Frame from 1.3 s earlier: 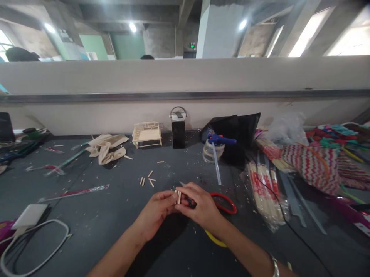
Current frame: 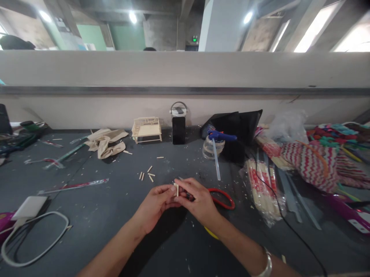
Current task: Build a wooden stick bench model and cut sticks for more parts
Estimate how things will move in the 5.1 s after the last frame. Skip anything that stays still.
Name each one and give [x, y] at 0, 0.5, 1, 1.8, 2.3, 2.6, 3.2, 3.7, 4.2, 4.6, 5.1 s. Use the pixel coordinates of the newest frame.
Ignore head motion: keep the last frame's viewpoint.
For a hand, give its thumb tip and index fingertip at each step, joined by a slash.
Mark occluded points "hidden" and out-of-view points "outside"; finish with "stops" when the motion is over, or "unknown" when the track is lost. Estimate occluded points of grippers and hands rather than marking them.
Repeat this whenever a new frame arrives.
long wooden stick: [128, 152] [128, 152] [128, 152] [128, 152] [128, 152] [128, 152] hidden hidden hidden [172, 217] [173, 214]
short wooden stick: [177, 191] [179, 188] [177, 190] [176, 189] [178, 191] [176, 195] [173, 209] stops
short wooden stick: [175, 189] [172, 187] [175, 187] [174, 187] [176, 189] [174, 195] [171, 202] stops
left hand: [176, 187]/[182, 189] [174, 186]/[177, 187] [176, 189]/[178, 190] [177, 189]/[178, 189] [177, 189]/[182, 193] [172, 181]/[180, 189] [139, 158]/[145, 154] [131, 161]/[133, 163] [172, 221]/[173, 217] [172, 221]/[170, 237] [171, 204]/[171, 220]
right hand: [176, 197]/[173, 181] [176, 196]/[174, 180] [175, 198]/[173, 181] [174, 200]/[172, 180] [177, 197]/[174, 184] [174, 202]/[172, 189] [174, 204]/[171, 199] [177, 196]/[173, 197] [173, 208]/[180, 217] [173, 206]/[182, 217] [178, 200]/[186, 213]

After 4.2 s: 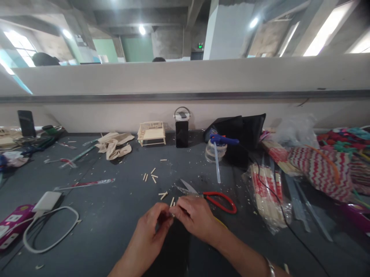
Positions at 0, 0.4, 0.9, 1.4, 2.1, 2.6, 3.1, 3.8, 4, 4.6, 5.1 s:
long wooden stick: hidden [172, 216] [173, 214] [170, 224] [167, 227] [165, 241] [165, 244] [167, 240] stops
pair of short wooden sticks: [146, 177] [146, 177] [146, 177] [146, 177] [146, 177] [146, 177] [146, 177] [156, 182] [160, 184] [172, 190] [176, 189]
left hand: [172, 220]/[173, 217] [172, 220]/[169, 235] [171, 204]/[171, 220] [165, 227]/[164, 241] [160, 237]/[164, 238] [135, 244]/[141, 241] [135, 203]/[138, 209] [141, 183]/[144, 183] [145, 184]/[146, 185] [175, 188]/[174, 188] [175, 189]/[177, 190]
right hand: [173, 207]/[180, 217] [173, 205]/[181, 217] [178, 200]/[185, 214] [172, 211]/[180, 221] [169, 217]/[177, 225] [176, 233]/[177, 238] [169, 230]/[172, 228] [173, 192]/[174, 197] [174, 195]/[172, 195] [170, 199]/[171, 185] [172, 197]/[175, 184]

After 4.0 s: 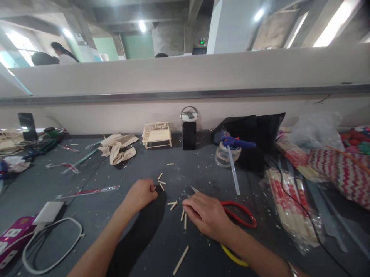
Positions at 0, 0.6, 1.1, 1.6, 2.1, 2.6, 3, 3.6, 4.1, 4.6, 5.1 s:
pair of short wooden sticks: [171, 195] [185, 202] [189, 202] [190, 202] [147, 170] [150, 175] [147, 173] [181, 191] [207, 232] [201, 230] [175, 194]
left hand: [153, 192]/[154, 193] [188, 200]/[187, 200] [188, 202]/[190, 202] [189, 204]/[193, 204] [152, 173]/[153, 174] [155, 176]/[156, 177] [152, 175]/[153, 175] [186, 195]/[186, 193] [205, 230]/[210, 237] [199, 228]/[201, 236] [179, 198]/[181, 199]
right hand: [187, 208]/[184, 207] [183, 214]/[183, 196] [185, 211]/[187, 196] [186, 209]/[188, 196] [177, 188]/[175, 188] [171, 177]/[170, 179] [165, 178]/[164, 180] [186, 191]/[186, 187] [207, 219]/[204, 223] [214, 228]/[203, 232] [246, 151]/[237, 134]

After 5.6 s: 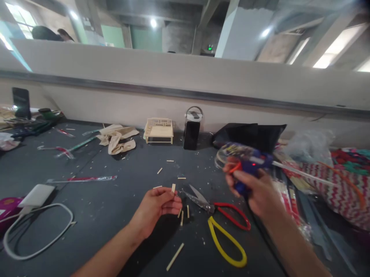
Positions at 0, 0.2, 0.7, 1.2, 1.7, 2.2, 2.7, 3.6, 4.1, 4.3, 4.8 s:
blue hot glue gun: [249, 162] [216, 179] [208, 188] [203, 198] [200, 200] [199, 200] stops
pair of short wooden sticks: [173, 189] [172, 188] [171, 209] [170, 190] stops
left hand: [177, 192]/[177, 194] [176, 191]/[175, 195] [172, 216]/[170, 220] [172, 195]/[175, 194] stops
right hand: [236, 171]/[230, 164] [207, 192]/[202, 187] [202, 197]/[200, 200] [197, 203]/[202, 208] [194, 204]/[198, 208] [194, 205]/[199, 210] stops

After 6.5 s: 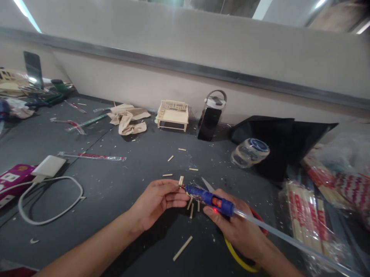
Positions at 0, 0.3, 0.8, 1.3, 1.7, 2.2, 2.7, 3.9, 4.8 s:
blue hot glue gun: [213, 201] [214, 201] [214, 201] [215, 201] [216, 199] [221, 184] [228, 188] [232, 190] [232, 190]
pair of short wooden sticks: [181, 181] [181, 181] [181, 181] [181, 181] [182, 182] [179, 178] [176, 176] [178, 177] [184, 182]
left hand: [180, 185]/[183, 185] [181, 187]/[183, 185] [180, 187]/[183, 186] [180, 187]/[182, 185] [181, 188]/[183, 185] [178, 183]/[180, 180] [175, 180]/[176, 179] [179, 181]/[181, 178] [183, 191]/[186, 186]
right hand: [205, 205]/[213, 211] [207, 206]/[213, 210] [206, 206]/[214, 211] [208, 205]/[214, 211] [208, 203]/[216, 209] [227, 192]/[220, 179] [224, 168]/[220, 167] [180, 176]/[179, 179] [186, 192]/[182, 171]

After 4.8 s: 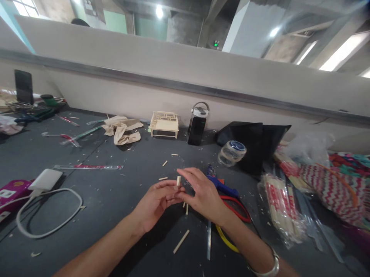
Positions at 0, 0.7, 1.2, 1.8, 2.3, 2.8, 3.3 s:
pair of short wooden sticks: [179, 182] [179, 186] [178, 186] [179, 185] [178, 187] [180, 190] [178, 187]
left hand: [179, 189]/[181, 185] [182, 188]/[185, 186] [181, 186]/[185, 185] [181, 185]/[185, 186] [181, 186]/[186, 187] [181, 187]/[187, 190] [179, 184]/[187, 186]
right hand: [181, 191]/[176, 172] [181, 191]/[175, 180] [179, 192]/[174, 180] [178, 193]/[176, 177] [179, 195]/[177, 182] [179, 196]/[176, 184] [179, 196]/[176, 177]

